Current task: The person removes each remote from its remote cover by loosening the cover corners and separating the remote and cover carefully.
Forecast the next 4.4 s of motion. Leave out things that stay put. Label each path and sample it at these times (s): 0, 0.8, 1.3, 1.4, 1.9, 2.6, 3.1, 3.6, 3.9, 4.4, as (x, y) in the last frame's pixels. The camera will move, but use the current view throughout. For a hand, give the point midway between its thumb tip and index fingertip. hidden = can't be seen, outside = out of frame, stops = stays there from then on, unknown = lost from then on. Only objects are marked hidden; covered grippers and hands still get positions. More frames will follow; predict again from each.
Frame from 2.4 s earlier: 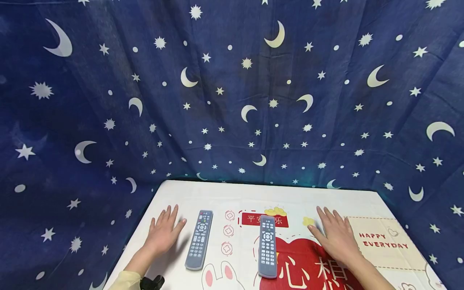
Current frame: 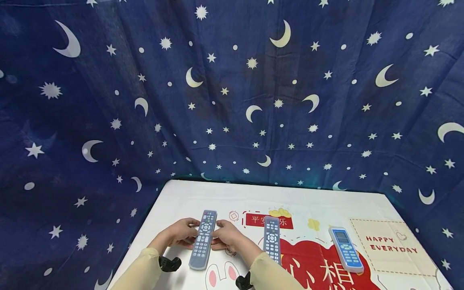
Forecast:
black remote control: (203, 239) (204, 234) (207, 228) (207, 226) (207, 217) (209, 211) (209, 212) (205, 218) (198, 223) (197, 243)
translucent silicone remote cover: (203, 239) (204, 234) (207, 228) (207, 226) (207, 217) (209, 211) (209, 212) (205, 218) (198, 223) (197, 243)
left hand: (199, 231) (201, 224) (203, 217) (203, 216) (203, 210) (204, 206) (205, 208) (201, 216) (195, 221) (197, 237)
right hand: (214, 230) (213, 224) (213, 217) (213, 216) (212, 210) (213, 206) (214, 208) (209, 215) (206, 226) (204, 245)

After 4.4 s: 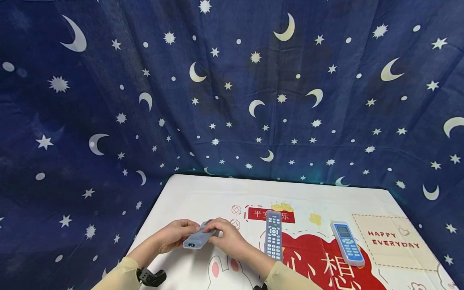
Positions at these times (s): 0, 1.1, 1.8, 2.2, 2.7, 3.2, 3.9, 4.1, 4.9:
black remote control: (200, 235) (209, 238) (212, 220) stops
translucent silicone remote cover: (200, 235) (209, 239) (212, 221) stops
left hand: (200, 229) (207, 229) (209, 212) stops
right hand: (207, 237) (217, 228) (218, 213) (218, 212) (217, 212) (217, 197) stops

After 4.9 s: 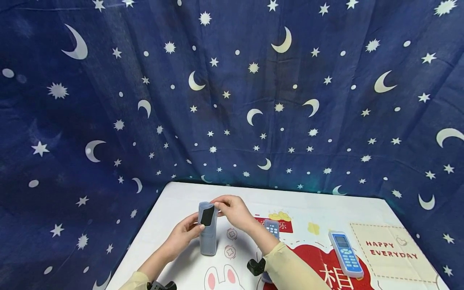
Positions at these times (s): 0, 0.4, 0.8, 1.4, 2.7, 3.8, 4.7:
left hand: (205, 220) (205, 220) (205, 220) (206, 220) (199, 203) (200, 206) (204, 232)

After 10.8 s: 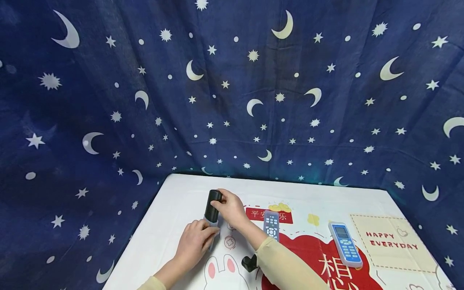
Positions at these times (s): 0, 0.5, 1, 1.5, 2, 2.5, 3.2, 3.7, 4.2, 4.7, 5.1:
left hand: (217, 235) (200, 228) (207, 227) (209, 227) (209, 231) (209, 232) (209, 234) stops
right hand: (214, 197) (221, 188) (217, 191) (215, 195) stops

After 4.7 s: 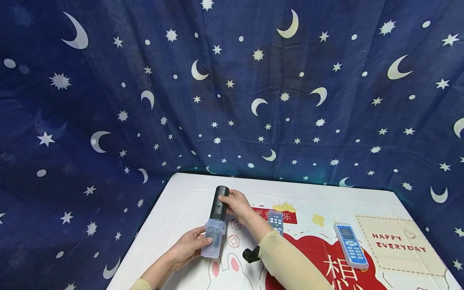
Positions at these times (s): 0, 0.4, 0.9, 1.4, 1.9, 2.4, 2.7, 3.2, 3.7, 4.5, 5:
black remote control: (217, 217) (216, 214) (215, 214) (217, 215) (222, 212) (224, 210) (224, 210) (224, 210) (224, 210) (225, 205) (225, 205)
translucent silicone remote cover: (213, 238) (214, 238) (213, 237) (215, 237) (218, 235) (218, 238) (218, 240) (218, 240) (219, 244) (218, 241) (217, 247)

